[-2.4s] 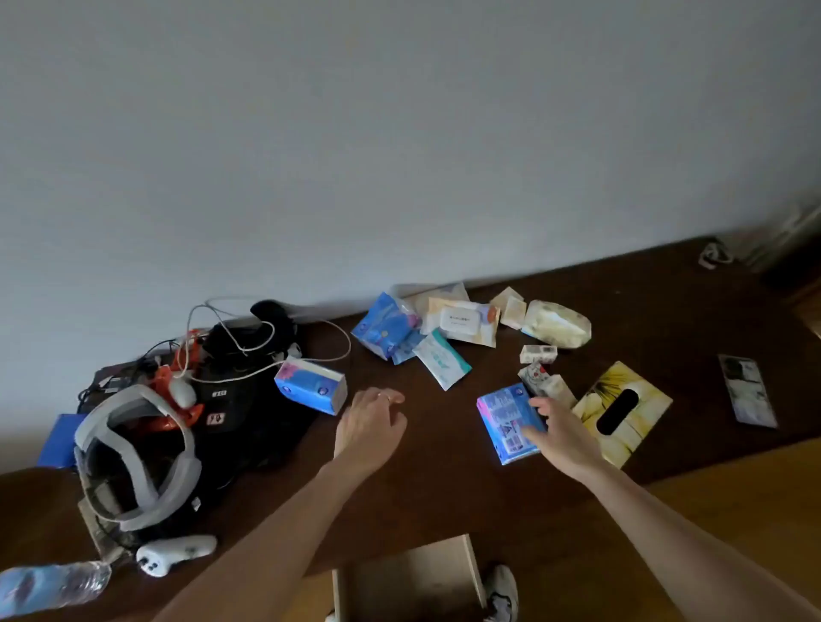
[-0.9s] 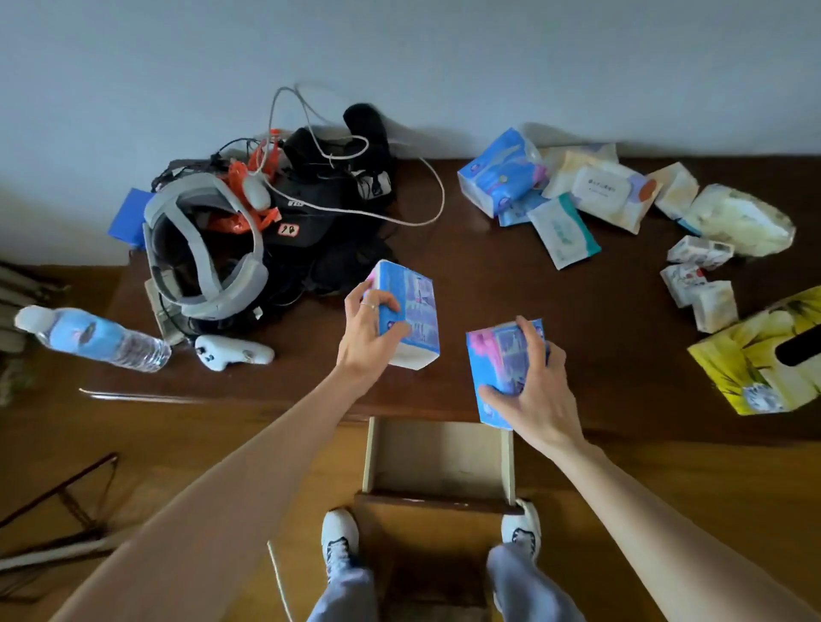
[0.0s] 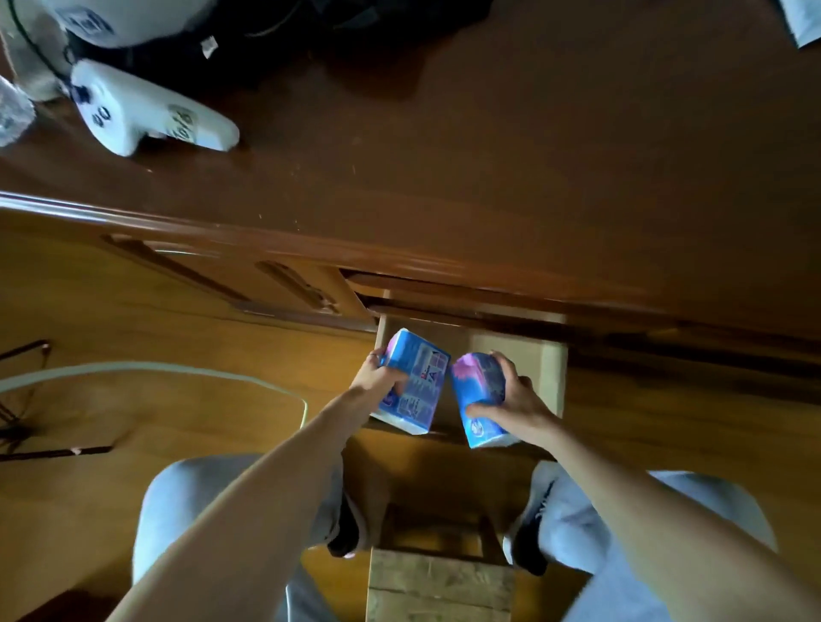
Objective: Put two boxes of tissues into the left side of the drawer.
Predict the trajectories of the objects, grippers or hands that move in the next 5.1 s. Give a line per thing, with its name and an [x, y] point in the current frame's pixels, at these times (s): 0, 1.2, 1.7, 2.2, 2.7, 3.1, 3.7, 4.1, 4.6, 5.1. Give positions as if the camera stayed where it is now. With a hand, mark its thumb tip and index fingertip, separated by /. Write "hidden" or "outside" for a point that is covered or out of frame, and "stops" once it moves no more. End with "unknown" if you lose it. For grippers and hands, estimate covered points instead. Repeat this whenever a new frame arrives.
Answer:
blue tissue box: [412, 381] [414, 380] [424, 393] [425, 398] [407, 385] [402, 392] [401, 390] [402, 390] [400, 392] [402, 490]
blue tissue box: [482, 400] [478, 389] [475, 381] [466, 399] [459, 398] [459, 397] [453, 394] [455, 396] [438, 395] [441, 458]
left hand: [400, 390]/[394, 354] [422, 399]/[425, 361] [441, 391]/[418, 357] [447, 402]/[440, 360] [421, 391]/[412, 348] [424, 378]/[409, 365] [416, 368]/[414, 357] [421, 392]/[414, 354] [420, 366]/[412, 350] [493, 401]/[475, 410]
right hand: [463, 414]/[485, 355] [461, 385]/[494, 364] [458, 384]/[501, 352] [460, 384]/[488, 369] [456, 390]/[473, 364] [456, 392]/[472, 369] [448, 411]/[448, 380] [450, 406]/[467, 362] [426, 400]/[456, 356] [496, 402]/[492, 390]

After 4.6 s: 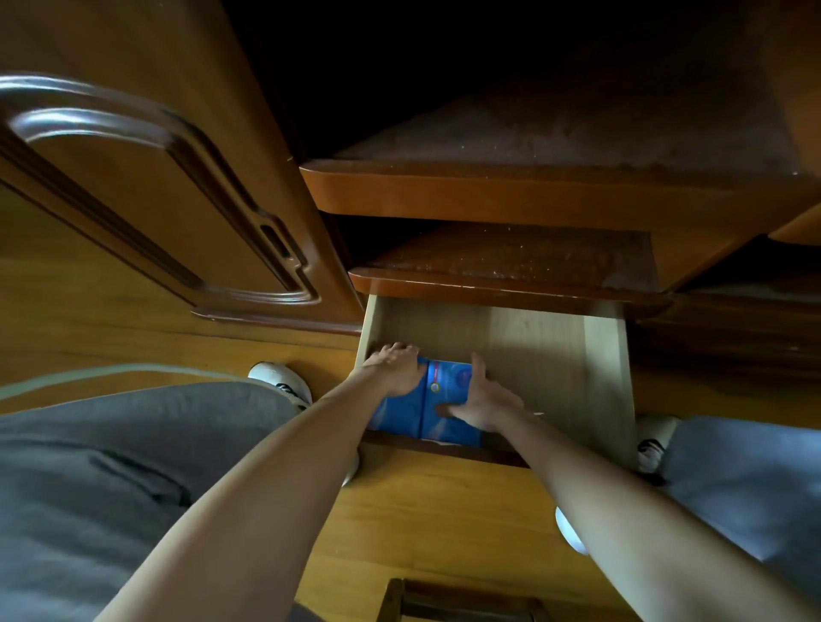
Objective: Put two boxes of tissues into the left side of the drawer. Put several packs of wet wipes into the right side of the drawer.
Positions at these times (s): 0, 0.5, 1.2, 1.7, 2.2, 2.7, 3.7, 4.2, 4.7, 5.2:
left hand: [424, 362]/[414, 346] [557, 271]/[520, 303] outside outside outside outside unknown
right hand: [435, 409]/[472, 350] [549, 340]/[540, 325] outside outside outside outside outside unknown

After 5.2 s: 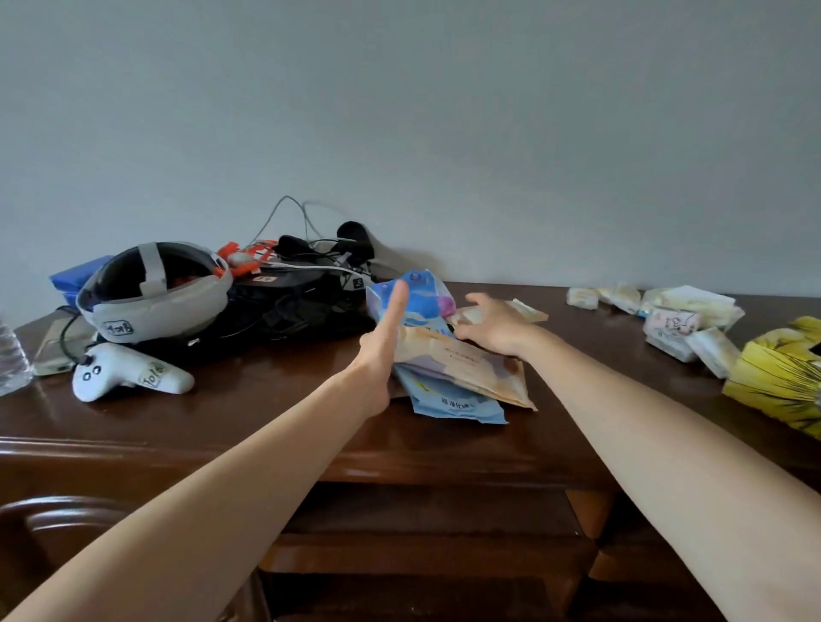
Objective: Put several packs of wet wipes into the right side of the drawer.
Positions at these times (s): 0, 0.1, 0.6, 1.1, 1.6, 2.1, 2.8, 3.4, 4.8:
light blue wet wipes pack: [443, 387] [445, 386] [398, 403] outside outside outside outside outside outside
beige and lilac wet wipes pack: [464, 365] [463, 368] [425, 376] outside outside outside outside outside hidden
beige and lilac wet wipes pack: [500, 314] [494, 316] [481, 366] outside outside outside outside outside outside
left hand: [419, 287]/[425, 330] [443, 346]/[410, 341] [391, 347]/[375, 353] [344, 545]/[350, 581] outside outside outside outside outside
right hand: [453, 330]/[466, 302] [456, 337]/[467, 325] [511, 324]/[502, 327] outside outside outside outside outside outside

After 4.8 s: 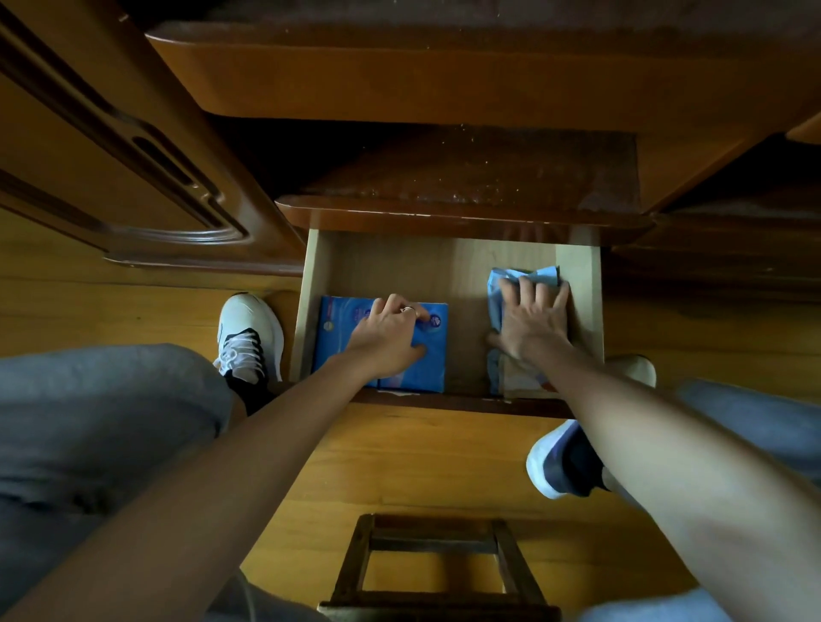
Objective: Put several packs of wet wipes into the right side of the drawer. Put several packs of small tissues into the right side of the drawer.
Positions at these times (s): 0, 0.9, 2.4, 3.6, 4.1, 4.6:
beige and lilac wet wipes pack: [530, 349] [529, 342] [538, 315] stops
white and teal wipes pack: hidden hidden hidden hidden [720, 247] [485, 389]
right hand: [485, 334]/[506, 275] [490, 304]/[506, 254] unknown

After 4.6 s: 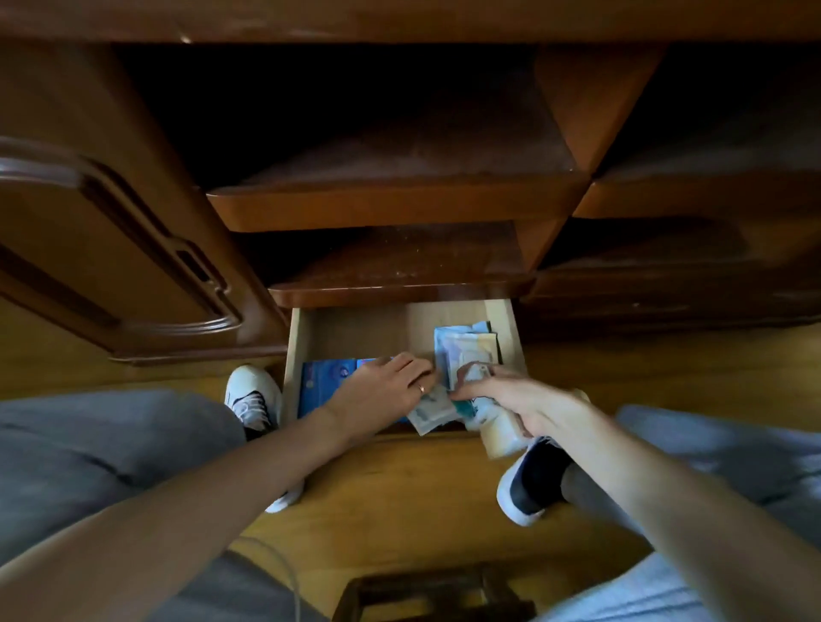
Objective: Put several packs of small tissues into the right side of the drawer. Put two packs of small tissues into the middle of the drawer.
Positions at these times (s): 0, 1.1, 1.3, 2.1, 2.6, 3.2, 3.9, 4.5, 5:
white and teal wipes pack: [436, 405] [474, 377] stops
pair of pocket tissue packs: [491, 413] [457, 359] [418, 341] [401, 356] [425, 379] [425, 401] stops
left hand: [398, 393]/[429, 370] [404, 375]/[400, 368] [412, 345]/[420, 362] [402, 345]/[399, 350] [373, 341]/[368, 343] [377, 355]/[375, 353] [480, 217]/[484, 226] outside outside
right hand: [446, 403]/[454, 389] [435, 338]/[437, 325] [407, 308]/[403, 300] [400, 382]/[401, 318] [430, 407]/[424, 351] [424, 396]/[423, 379] [482, 283]/[450, 277] outside outside

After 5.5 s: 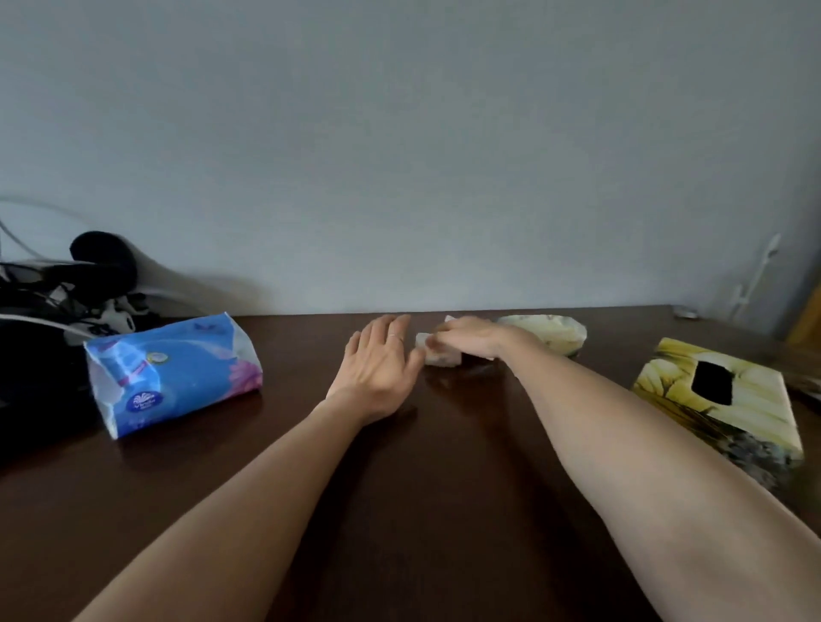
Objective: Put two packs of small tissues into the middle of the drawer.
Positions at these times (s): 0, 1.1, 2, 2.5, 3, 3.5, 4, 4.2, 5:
pink patterned pocket tissue pack: [477, 351] [455, 478] hidden outside outside outside outside stops
cream pocket tissue pack: [453, 333] [378, 512] hidden outside outside outside outside outside outside
small white tissue pack: [439, 351] [368, 421] [368, 421] hidden hidden hidden hidden hidden hidden
left hand: [417, 343]/[403, 312] [373, 578]/[353, 495] unknown
right hand: [426, 338]/[429, 343] [439, 509]/[422, 428] unknown

